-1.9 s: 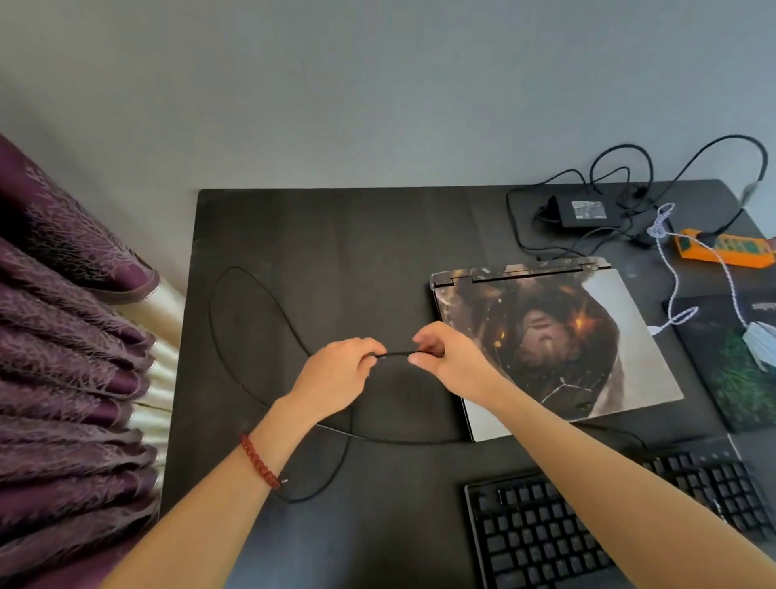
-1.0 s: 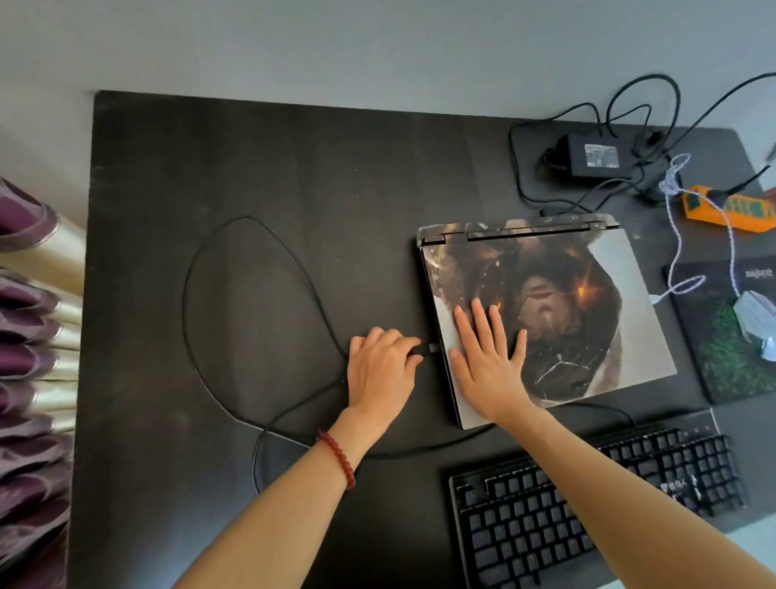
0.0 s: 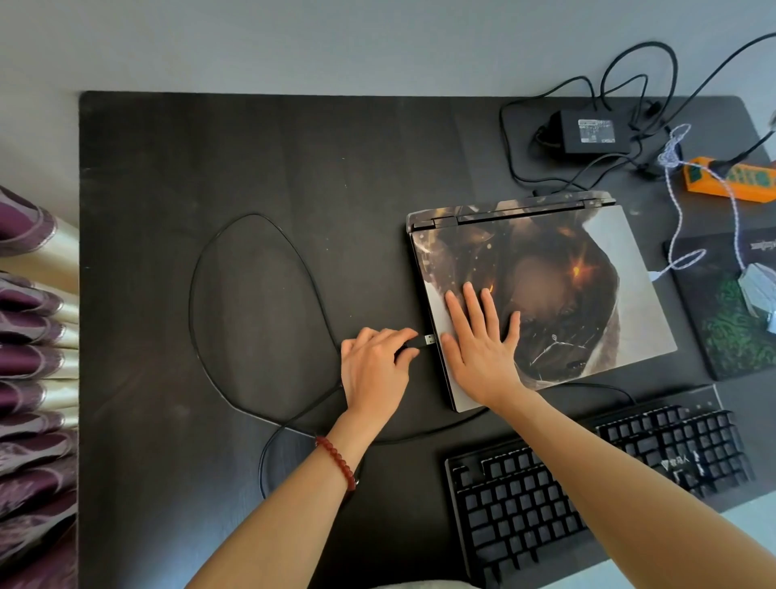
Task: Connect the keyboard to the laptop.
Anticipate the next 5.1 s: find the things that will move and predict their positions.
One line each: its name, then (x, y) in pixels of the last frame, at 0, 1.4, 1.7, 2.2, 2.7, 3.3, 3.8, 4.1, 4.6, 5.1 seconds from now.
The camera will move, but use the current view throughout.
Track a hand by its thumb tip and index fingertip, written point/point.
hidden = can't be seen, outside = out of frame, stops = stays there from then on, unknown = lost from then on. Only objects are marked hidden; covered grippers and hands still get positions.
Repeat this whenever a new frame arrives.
black keyboard cable with USB plug: (422, 341) (410, 296) (407, 285) (407, 292) (408, 295) (414, 342) (419, 337) (419, 321) (407, 311) (410, 316)
left hand: (414, 345)/(414, 329) (399, 299)/(400, 286) (397, 287)/(397, 274) (398, 295)/(397, 281) (395, 292)/(400, 282) (398, 340)/(403, 336) (406, 344)/(404, 326) (415, 332)/(392, 290) (406, 322)/(395, 305) (412, 321)/(404, 315)

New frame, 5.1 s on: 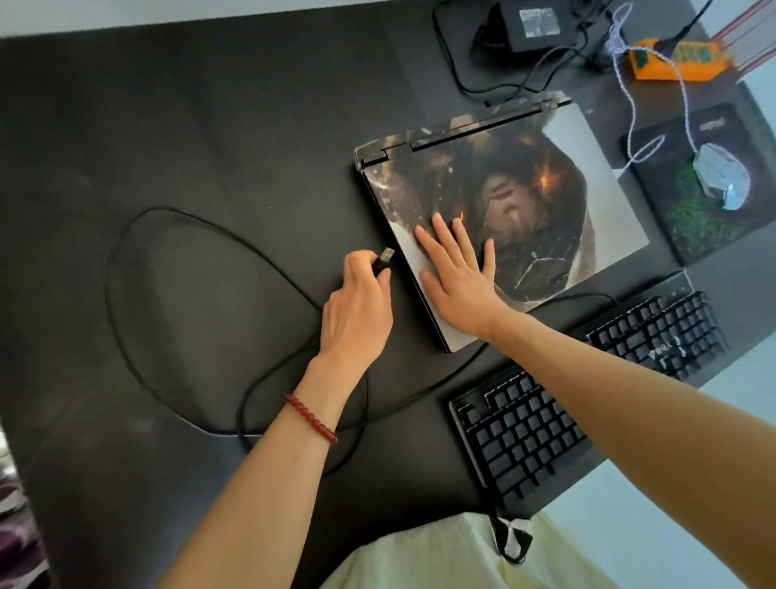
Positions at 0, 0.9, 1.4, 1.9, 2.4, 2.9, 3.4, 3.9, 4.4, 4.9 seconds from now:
black keyboard cable with USB plug: (382, 261) (393, 271) (394, 270) (382, 259) (390, 271) (392, 277) (393, 272) (393, 270) (387, 286) (388, 283)
left hand: (386, 267)/(374, 263) (382, 277)/(379, 270) (383, 278)/(381, 272) (380, 264)/(371, 261) (384, 279)/(381, 260) (386, 281)/(381, 265) (384, 279)/(385, 260) (385, 278)/(385, 261) (376, 292)/(376, 274) (378, 289)/(379, 268)
right hand: (424, 266)/(418, 224) (422, 269)/(417, 224) (424, 267)/(418, 224) (424, 267)/(419, 223) (424, 268)/(420, 223) (424, 268)/(418, 223) (423, 268)/(418, 224) (424, 268)/(419, 224) (432, 266)/(421, 226) (457, 283)/(441, 239)

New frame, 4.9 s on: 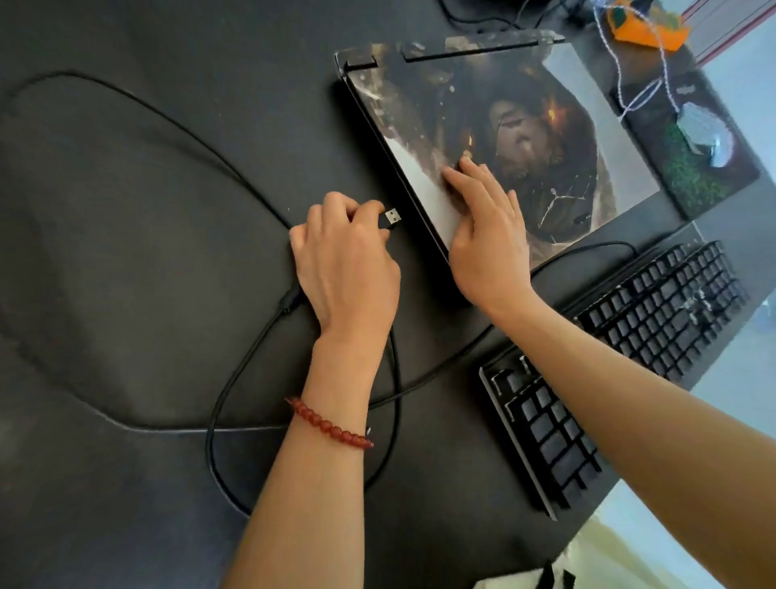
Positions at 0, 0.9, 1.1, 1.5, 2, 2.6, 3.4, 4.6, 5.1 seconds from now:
black keyboard cable with USB plug: (386, 220) (392, 202) (393, 204) (412, 238) (413, 216) (424, 241) (391, 211) (390, 195) (396, 198)
left hand: (374, 228)/(373, 201) (381, 203)/(383, 183) (380, 205)/(384, 181) (399, 237)/(406, 212) (395, 228)/(399, 197) (410, 248)/(420, 218) (380, 236)/(382, 205) (376, 197)/(374, 177) (379, 193)/(381, 197)
right hand: (473, 220)/(450, 165) (476, 217)/(450, 168) (486, 221)/(454, 173) (491, 222)/(455, 183) (488, 220)/(457, 182) (477, 214)/(456, 189) (473, 219)/(453, 190) stops

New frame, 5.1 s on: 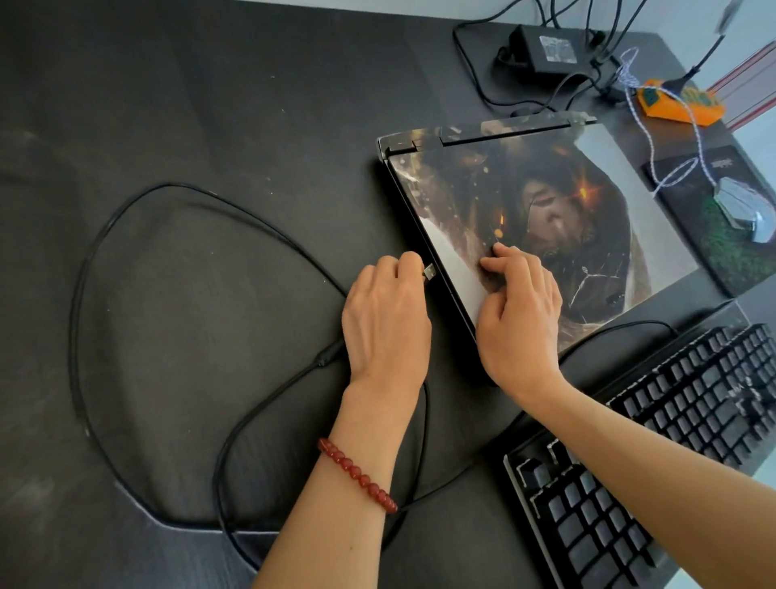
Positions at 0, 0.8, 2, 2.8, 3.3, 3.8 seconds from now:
black keyboard cable with USB plug: (427, 274) (425, 279) (425, 279) (415, 233) (419, 245) (426, 266)
left hand: (411, 270)/(412, 272) (415, 288)/(414, 271) (415, 291)/(415, 275) (412, 235)/(405, 212) (415, 244)/(405, 207) (421, 263)/(416, 219)
right hand: (502, 298)/(482, 266) (500, 297)/(483, 265) (479, 278)/(472, 234) (476, 277)/(469, 231) (475, 276)/(469, 231) (436, 316)/(467, 233)

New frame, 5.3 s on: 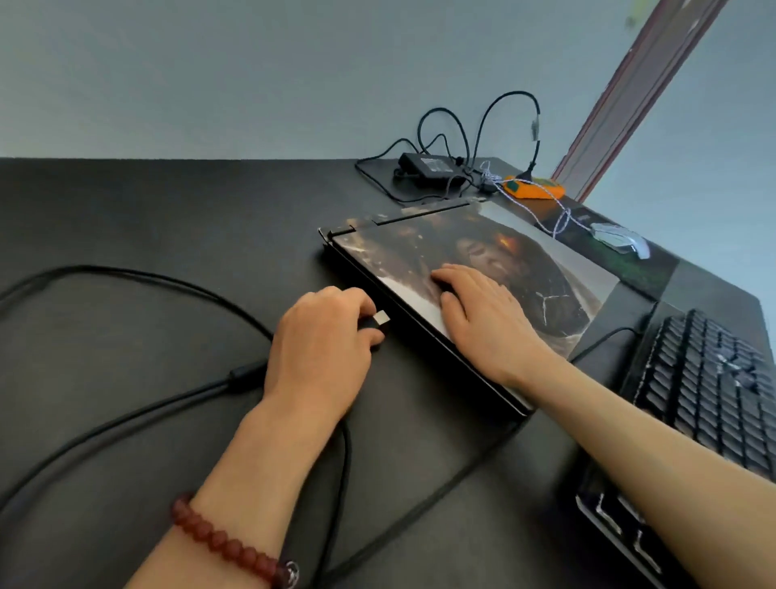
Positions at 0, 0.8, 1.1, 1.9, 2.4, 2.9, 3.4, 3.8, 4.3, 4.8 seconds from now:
black keyboard cable with USB plug: (372, 322) (384, 326) (396, 328) (407, 331) (404, 333) (404, 332) (396, 308) (399, 325) (400, 329) (406, 327)
left hand: (381, 319)/(374, 296) (380, 328)/(381, 313) (397, 329)/(399, 315) (400, 328)/(386, 327) (408, 327)/(385, 336) (403, 325)/(380, 337) (394, 316)/(385, 300) (396, 324)/(390, 332) (402, 328)/(394, 324) (404, 319)/(389, 308)

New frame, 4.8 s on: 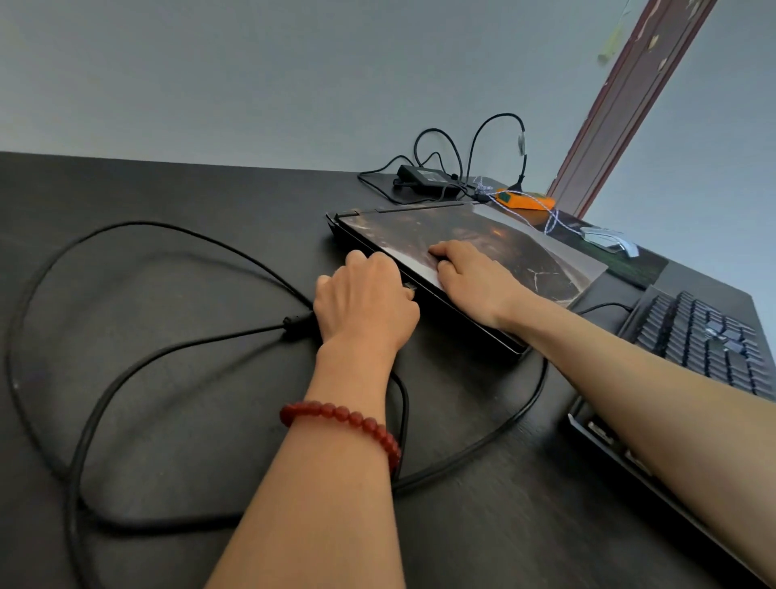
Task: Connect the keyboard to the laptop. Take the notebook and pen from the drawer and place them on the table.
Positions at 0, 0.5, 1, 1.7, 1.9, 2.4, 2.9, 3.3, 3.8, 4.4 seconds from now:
left hand: (406, 279)/(391, 273) (406, 278)/(390, 291) (414, 284)/(402, 263) (433, 327)/(372, 272) (429, 319)/(374, 270) outside outside outside outside outside
right hand: (440, 261)/(425, 247) (440, 260)/(425, 247) (441, 265)/(425, 249) (486, 340)/(458, 283) (558, 328)/(511, 299) outside outside outside outside unknown

